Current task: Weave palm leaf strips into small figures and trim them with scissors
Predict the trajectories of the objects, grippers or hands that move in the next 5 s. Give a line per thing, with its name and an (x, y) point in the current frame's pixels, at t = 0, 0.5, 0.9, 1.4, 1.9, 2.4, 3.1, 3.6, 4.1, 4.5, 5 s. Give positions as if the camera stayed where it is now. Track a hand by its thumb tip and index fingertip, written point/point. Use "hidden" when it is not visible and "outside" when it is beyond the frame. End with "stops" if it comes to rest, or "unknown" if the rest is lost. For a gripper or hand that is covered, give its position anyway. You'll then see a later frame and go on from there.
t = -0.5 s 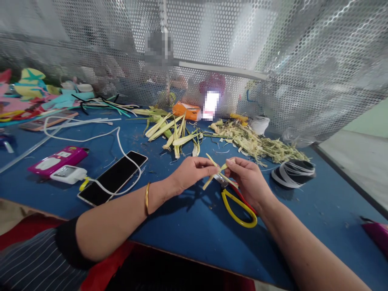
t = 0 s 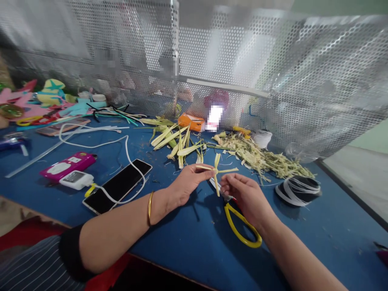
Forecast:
left hand: (221, 173)/(217, 172) (223, 176)/(215, 173) (221, 174)/(215, 171) (220, 174)/(215, 171) (221, 173)/(215, 171) (223, 176)/(215, 175) (224, 181)/(216, 179) (216, 182)/(217, 180) (214, 185)/(214, 190) (216, 183)/(218, 189) (215, 178)/(216, 183)
right hand: (225, 174)/(222, 180) (219, 181)/(219, 187) (220, 182)/(217, 182) (222, 184)/(216, 180) (220, 182)/(217, 183) (218, 186)/(216, 187) (221, 185)/(219, 188) (221, 181)/(221, 185) (220, 185)/(219, 189) (220, 182)/(220, 187) (226, 183)/(223, 184)

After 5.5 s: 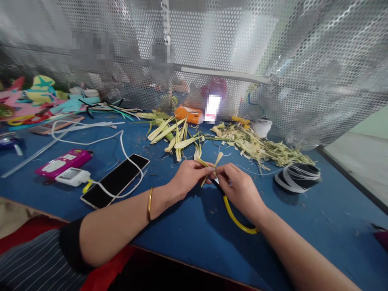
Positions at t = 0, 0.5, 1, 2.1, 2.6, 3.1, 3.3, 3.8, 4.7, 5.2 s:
cross-shaped woven leaf figure: (215, 167) (215, 170) (209, 165) (216, 177) (217, 181) (219, 187) (214, 175) (208, 169) (203, 166) (203, 166)
left hand: (215, 169)/(217, 170) (218, 170)/(219, 171) (211, 166)/(212, 167) (219, 177)/(219, 179) (219, 179)/(220, 186) (221, 188)/(221, 197) (219, 176)/(221, 181) (209, 176)/(210, 172) (161, 158)/(166, 157) unknown
right hand: (220, 175)/(216, 179) (215, 174)/(219, 181) (216, 175)/(217, 179) (217, 170)/(222, 178) (220, 168)/(222, 162) (218, 173)/(219, 180) (220, 169)/(222, 167) (229, 166)/(231, 161) (224, 178)/(222, 174) (226, 176)/(224, 172)

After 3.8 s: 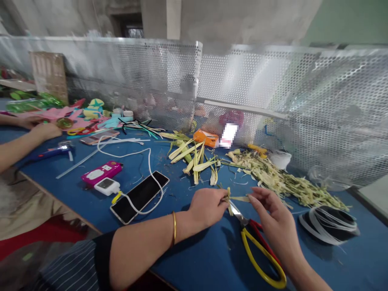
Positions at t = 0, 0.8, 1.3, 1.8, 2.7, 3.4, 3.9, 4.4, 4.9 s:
broad pale husk leaf: (180, 150) (180, 150) (180, 150) (182, 144) (227, 194) (225, 202) (213, 188) (213, 192) (210, 191)
narrow tapered husk strip: hidden hidden hidden hidden hidden hidden hidden (222, 195) (227, 189)
left hand: (229, 205)/(229, 200) (184, 179)/(188, 178) unknown
right hand: (251, 198)/(252, 192) (245, 211)/(243, 205) (248, 209)/(245, 204) (249, 208)/(246, 203) (221, 195)/(223, 204) (226, 199)/(225, 203) (217, 215)/(220, 213) (223, 203)/(225, 211) (225, 201)/(224, 207)

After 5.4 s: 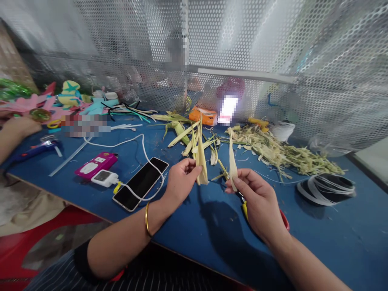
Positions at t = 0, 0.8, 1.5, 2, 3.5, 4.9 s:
scissors with yellow and red handles: (256, 212) (256, 212) (256, 212) (256, 212) (252, 204) (283, 176)
broad pale husk leaf: (201, 158) (191, 143) stops
narrow tapered husk strip: (233, 164) (229, 154) (225, 167) (244, 181) (242, 167) (243, 138)
left hand: (202, 167)/(202, 168) (245, 164)/(237, 171) (234, 162)/(227, 173) (249, 177)/(242, 185) (239, 170)/(235, 177) (242, 140)/(239, 145)
right hand: (233, 176)/(231, 179) (239, 178)/(238, 184) (228, 198)/(219, 198) (249, 171)/(249, 178) (265, 213)/(266, 206) (275, 171)/(272, 176)

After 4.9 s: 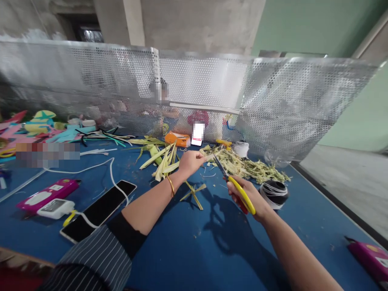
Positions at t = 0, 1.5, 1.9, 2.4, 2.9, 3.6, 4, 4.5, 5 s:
scissors with yellow and red handles: (235, 187) (234, 187) (235, 187) (241, 186) (230, 203) (214, 218) stops
narrow tapered husk strip: (207, 157) (204, 150) (209, 158) (210, 155) (212, 175) (211, 191) (206, 190) (203, 187) (205, 182)
left hand: (206, 159)/(204, 163) (203, 150)/(203, 150) (212, 156)/(212, 158) (208, 154)/(207, 155) (210, 170)/(205, 170) (209, 183)/(207, 182) (215, 194)/(214, 199) (212, 189)/(208, 199) (211, 193)/(209, 196)
right hand: (224, 182)/(229, 188) (228, 179)/(222, 179) (228, 177)/(226, 186) (233, 173)/(231, 183) (227, 200)/(230, 197) (209, 199)/(215, 207) (211, 196)/(215, 197) (214, 206)/(208, 204) (214, 202)/(207, 203)

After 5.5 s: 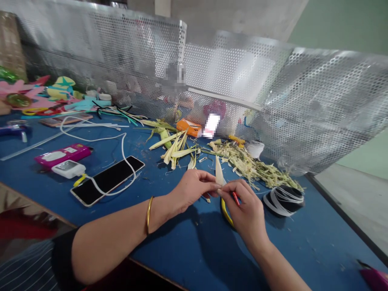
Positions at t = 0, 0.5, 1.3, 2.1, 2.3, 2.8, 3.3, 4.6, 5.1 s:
narrow tapered husk strip: (219, 173) (224, 177) (229, 174) (218, 173) (218, 173) (219, 175) (224, 173) (221, 174) (221, 176)
left hand: (222, 187)/(219, 186) (222, 188)/(222, 189) (223, 186)/(222, 188) (221, 185)/(216, 185) (221, 186)/(215, 187) (224, 188)/(219, 192) (225, 186)/(222, 194) (221, 186)/(220, 184) (220, 187)/(220, 187)
right hand: (222, 189)/(222, 195) (220, 191)/(226, 185) (222, 186)/(225, 184) (223, 188)/(226, 183) (224, 191)/(219, 189) (228, 190)/(223, 191) (227, 189)/(225, 195) (224, 189)/(226, 190) (230, 191)/(218, 191)

